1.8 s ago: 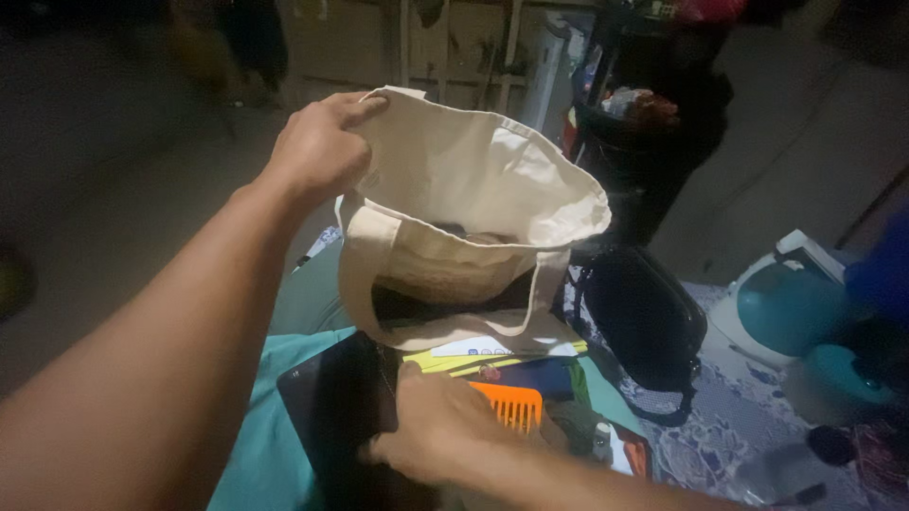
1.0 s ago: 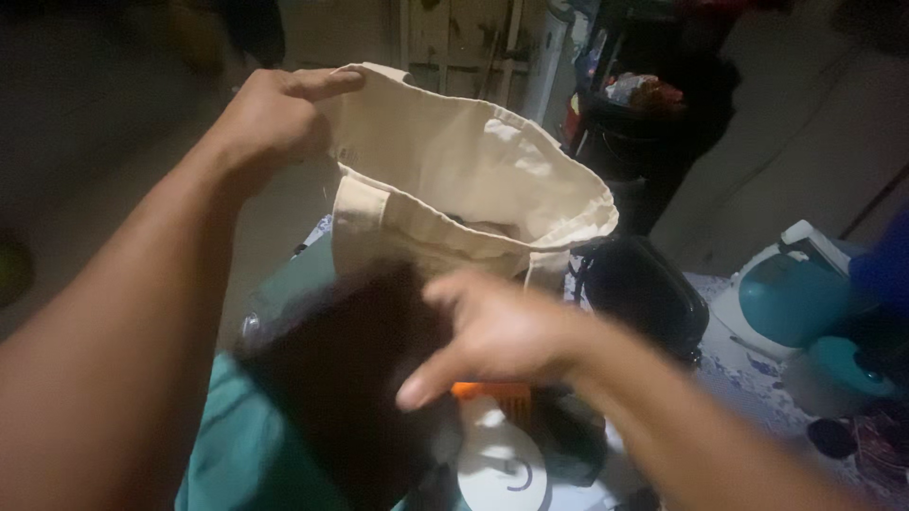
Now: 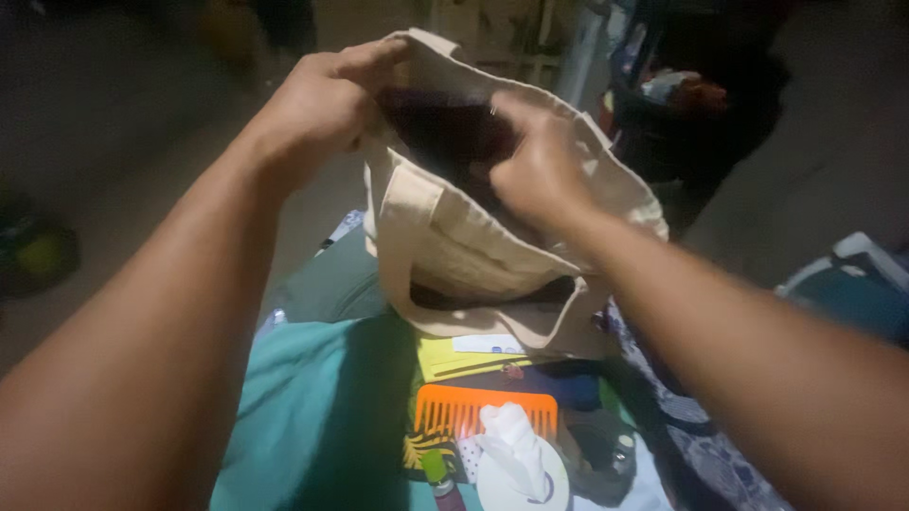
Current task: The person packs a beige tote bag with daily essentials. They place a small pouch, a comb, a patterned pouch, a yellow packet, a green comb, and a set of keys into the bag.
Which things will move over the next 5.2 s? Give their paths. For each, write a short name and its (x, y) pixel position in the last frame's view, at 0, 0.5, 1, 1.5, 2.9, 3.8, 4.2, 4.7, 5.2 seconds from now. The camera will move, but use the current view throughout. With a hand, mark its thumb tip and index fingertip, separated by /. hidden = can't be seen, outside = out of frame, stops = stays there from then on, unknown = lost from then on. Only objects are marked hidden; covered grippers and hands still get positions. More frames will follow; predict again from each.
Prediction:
beige canvas tote bag: (497, 234) (505, 229) (481, 230) (462, 232) (465, 229) (459, 233) (467, 235) (462, 246) (461, 246)
dark flat tablet: (447, 142) (444, 191) (441, 226) (501, 261) (500, 246) (509, 255) (512, 253) (504, 249) (512, 254)
white-framed sunglasses: hidden hidden hidden hidden (465, 288) (474, 295) (485, 282) (449, 255) (490, 274)
left hand: (367, 122)/(407, 37) (355, 141)/(398, 57) (317, 175)/(355, 103) (453, 289)/(463, 269) (427, 300)/(461, 262) (446, 300)/(449, 289) (451, 294)/(458, 274) (416, 261)/(428, 249) (455, 295)/(471, 266)
right hand: (500, 154)/(490, 87) (454, 196)/(469, 182) (471, 223)/(475, 223) (461, 249)/(478, 224) (475, 215)/(488, 199) (477, 228)/(496, 213) (480, 227)/(500, 215) (479, 222)/(503, 210) (482, 224)/(496, 219)

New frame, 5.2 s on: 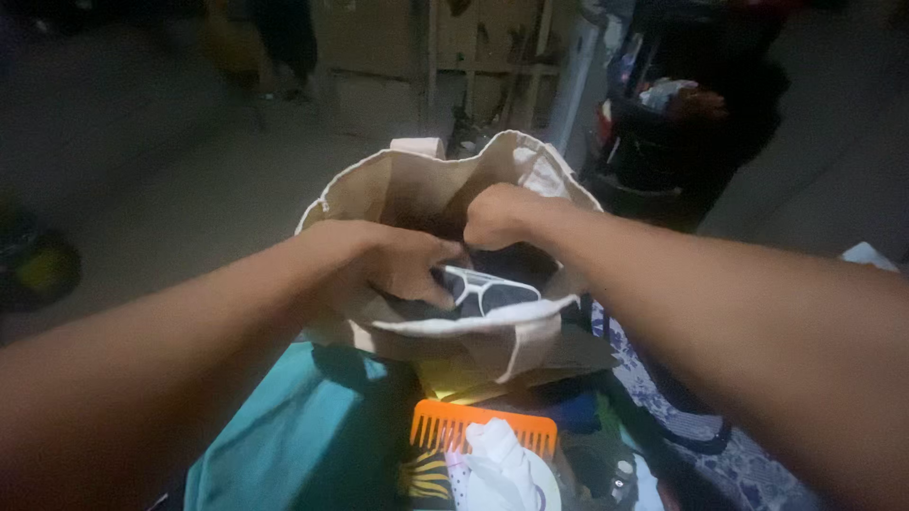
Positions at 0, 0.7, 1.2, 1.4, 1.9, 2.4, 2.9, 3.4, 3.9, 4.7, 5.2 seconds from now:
beige canvas tote bag: (452, 263) (449, 281) (453, 270) (441, 265) (461, 270) (447, 278) (453, 282) (467, 261) (475, 258) (479, 256) (461, 250)
dark flat tablet: (504, 267) (470, 296) (460, 289) (455, 286) (441, 277) (441, 277) hidden hidden hidden hidden hidden
white-framed sunglasses: (480, 291) (466, 321) (466, 321) (466, 321) (466, 321) (466, 321) hidden hidden hidden hidden hidden
orange wide-tooth comb: (483, 424) (483, 424) (483, 424) (483, 424) (434, 414) (503, 169) (524, 171) (472, 333) (437, 278) (421, 287) (410, 294)
left hand: (446, 314)/(462, 282) (483, 220)/(466, 226) (471, 353)/(497, 308) (454, 295)/(452, 268) (459, 182)/(472, 230) (430, 158)/(445, 167) (416, 284)/(422, 269) (430, 237)/(424, 235) (439, 228)/(433, 216) (439, 237)/(434, 228) (428, 199)/(430, 194)
right hand: (473, 238)/(487, 233) (456, 291)/(467, 261) (459, 224)/(481, 246) (450, 396)/(449, 402) (461, 419)/(431, 400) (517, 152)/(507, 132) (547, 152)/(544, 149) (495, 349)/(478, 318) (472, 278)/(454, 266) (429, 292)/(440, 287) (494, 326)/(485, 331)

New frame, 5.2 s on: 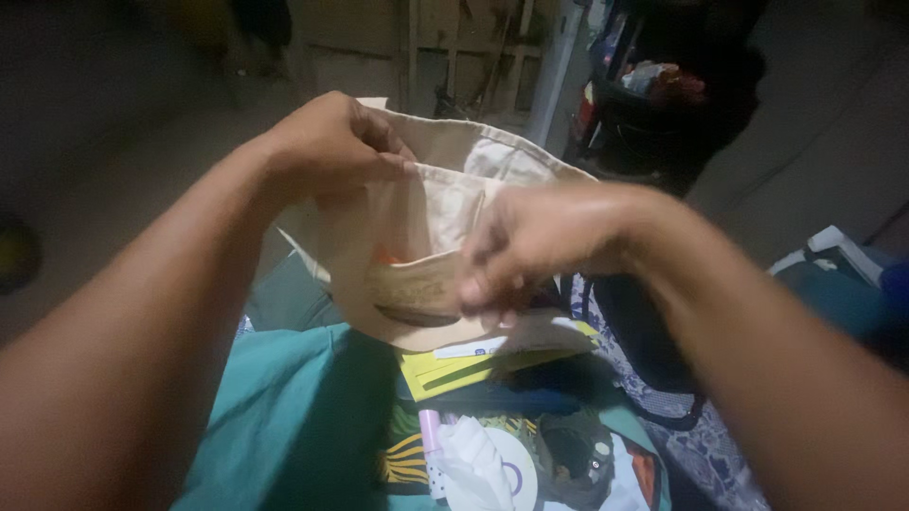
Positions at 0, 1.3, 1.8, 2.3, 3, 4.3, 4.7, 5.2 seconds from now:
pink polka-dot tube: (432, 449) (464, 360) (496, 395) (487, 375) (488, 369) (479, 406) (477, 423) (428, 407)
leaf-patterned black pouch: (452, 437) (452, 437) (442, 419) (447, 392) (427, 398) (397, 345) (394, 320) (436, 273)
left hand: (406, 169)/(408, 165) (440, 159)/(442, 160) (401, 460)/(390, 446) (454, 406)/(413, 389) (398, 391)/(383, 372) (319, 327)/(304, 303) (298, 294)/(285, 270) (362, 238)/(358, 201)
right hand: (473, 297)/(464, 303) (435, 335)/(453, 359) (520, 408)/(499, 398) (510, 395)/(484, 379) (512, 388)/(482, 367) (510, 424)/(476, 409) (511, 449)/(483, 425) (451, 416)/(420, 380)

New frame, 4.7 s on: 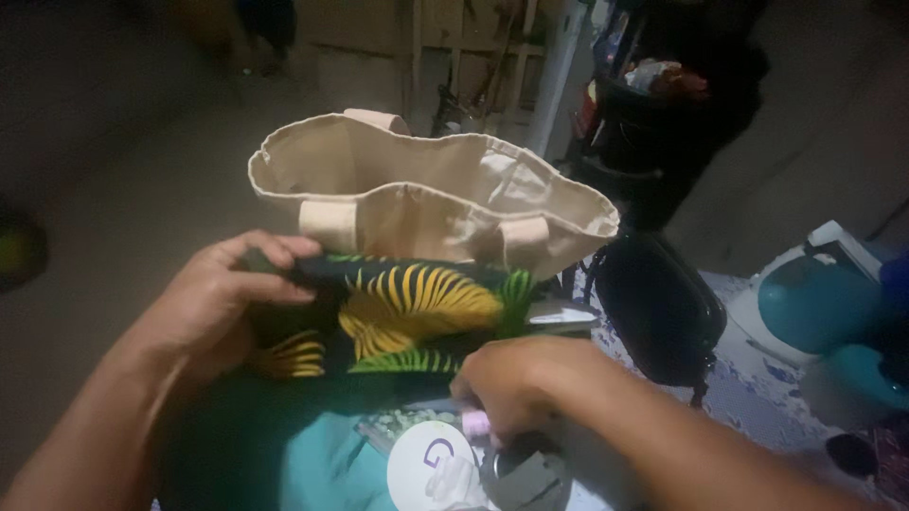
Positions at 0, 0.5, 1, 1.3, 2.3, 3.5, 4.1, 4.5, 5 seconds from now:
pink polka-dot tube: (477, 423) (428, 407) (444, 408) (444, 408) (444, 408) (444, 408) (444, 408) (444, 408) (480, 391)
leaf-patterned black pouch: (395, 319) (437, 271) (419, 228) (404, 226) (419, 302) (428, 301) (430, 303) (442, 302) (440, 302)
small purple-capped bottle: hidden hidden hidden hidden hidden (413, 346) (385, 382) stops
left hand: (301, 292)/(289, 269) (365, 237)/(361, 201) (347, 196)/(354, 170) (362, 210)/(384, 224) (374, 264)/(379, 248) (388, 277)/(412, 247) (382, 309)/(417, 281) (386, 318)/(413, 271) (382, 318)/(412, 265)
right hand: (510, 449)/(483, 425) (451, 416)/(420, 380) (449, 377)/(412, 345) (420, 252)/(416, 157) (454, 327)/(458, 313) (459, 335)/(456, 309) (473, 298)/(456, 288) (487, 403)/(508, 386) (521, 384)/(534, 362)

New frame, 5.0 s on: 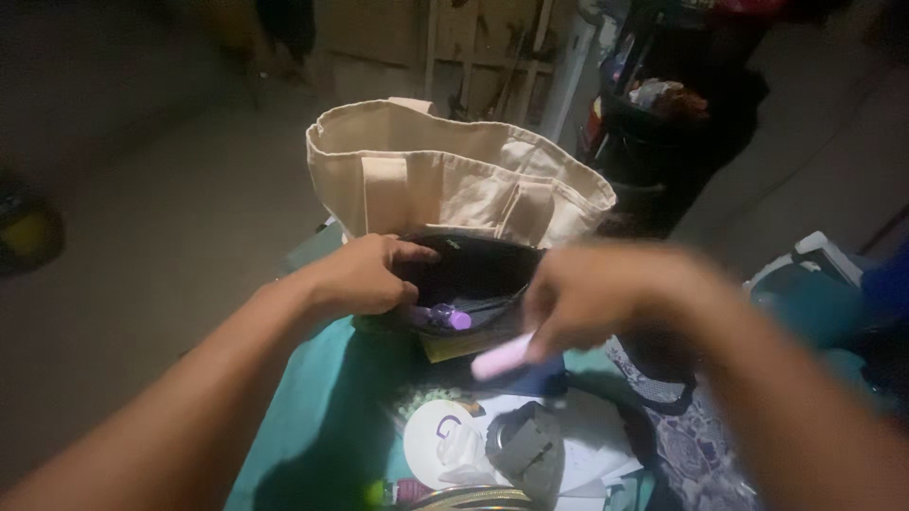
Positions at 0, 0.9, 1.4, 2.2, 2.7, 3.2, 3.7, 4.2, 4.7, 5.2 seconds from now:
pink polka-dot tube: (504, 356) (468, 327) (469, 316) stops
leaf-patterned black pouch: (462, 287) (457, 299) (453, 296) (467, 291) (451, 293) (480, 268) (461, 297) (450, 277) (453, 291) (438, 294)
round white compact marked G: (443, 441) (443, 441) (443, 441) (443, 441) (443, 441) (443, 441) (443, 464) (457, 409) (488, 277) hidden
small purple-capped bottle: (446, 318) (446, 318) (446, 318) (446, 318) (446, 318) (446, 318) (446, 318) (446, 318) (446, 318) (450, 282)
thin dark cosmetic pencil: (486, 305) hidden hidden (468, 264) (441, 290) (441, 291) (442, 292) hidden hidden hidden
left hand: (411, 297)/(437, 252) (423, 320)/(444, 256) (421, 322)/(446, 252) (434, 316)/(445, 261) (422, 310)/(449, 267) (420, 307)/(442, 260) (395, 295)/(441, 261) (397, 295)/(441, 259) (373, 283)/(444, 270) (385, 286)/(444, 272)
right hand: (539, 354)/(549, 339) (482, 297)/(482, 300) (478, 283)/(480, 291) (528, 249)/(507, 241) (479, 290)/(458, 275) (416, 359)/(402, 334) (437, 435)/(414, 422) (478, 410)/(448, 379) (512, 283)/(508, 276) (446, 331)/(485, 314)

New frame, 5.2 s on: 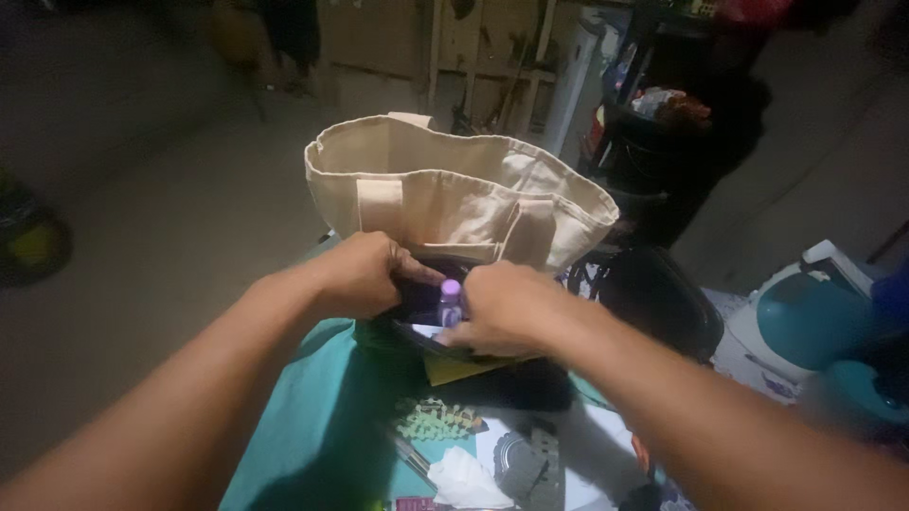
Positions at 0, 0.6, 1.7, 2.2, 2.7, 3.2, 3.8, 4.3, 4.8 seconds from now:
leaf-patterned black pouch: (440, 305) (453, 308) (451, 309) (474, 317) (432, 325) (417, 314) (470, 312) (449, 313) (443, 328)
small purple-capped bottle: (450, 298) (456, 294) hidden (477, 324) (477, 324) (477, 324) (477, 324) hidden hidden
purple-handled metal grooming tool: (409, 453) (409, 453) (409, 453) (418, 392) (430, 304) stops
small maroon bottle with green cap: (412, 504) (412, 504) (412, 504) (412, 504) (412, 504) (412, 504) (385, 487) (439, 283) hidden
left hand: (387, 296)/(447, 282) (375, 294)/(440, 285) (376, 292)/(448, 283) (385, 295)/(452, 280) (385, 294)/(442, 275) (397, 288)/(449, 265) (401, 284)/(454, 265) (387, 291)/(448, 266) (394, 288)/(440, 268)
right hand: (449, 343)/(489, 325) (498, 332)/(497, 332) (466, 334)/(460, 326) (408, 460)/(392, 420) (428, 308)/(404, 283) (437, 313)/(426, 292) (390, 506)/(380, 480) (450, 299)/(450, 273) (440, 298)/(429, 289)

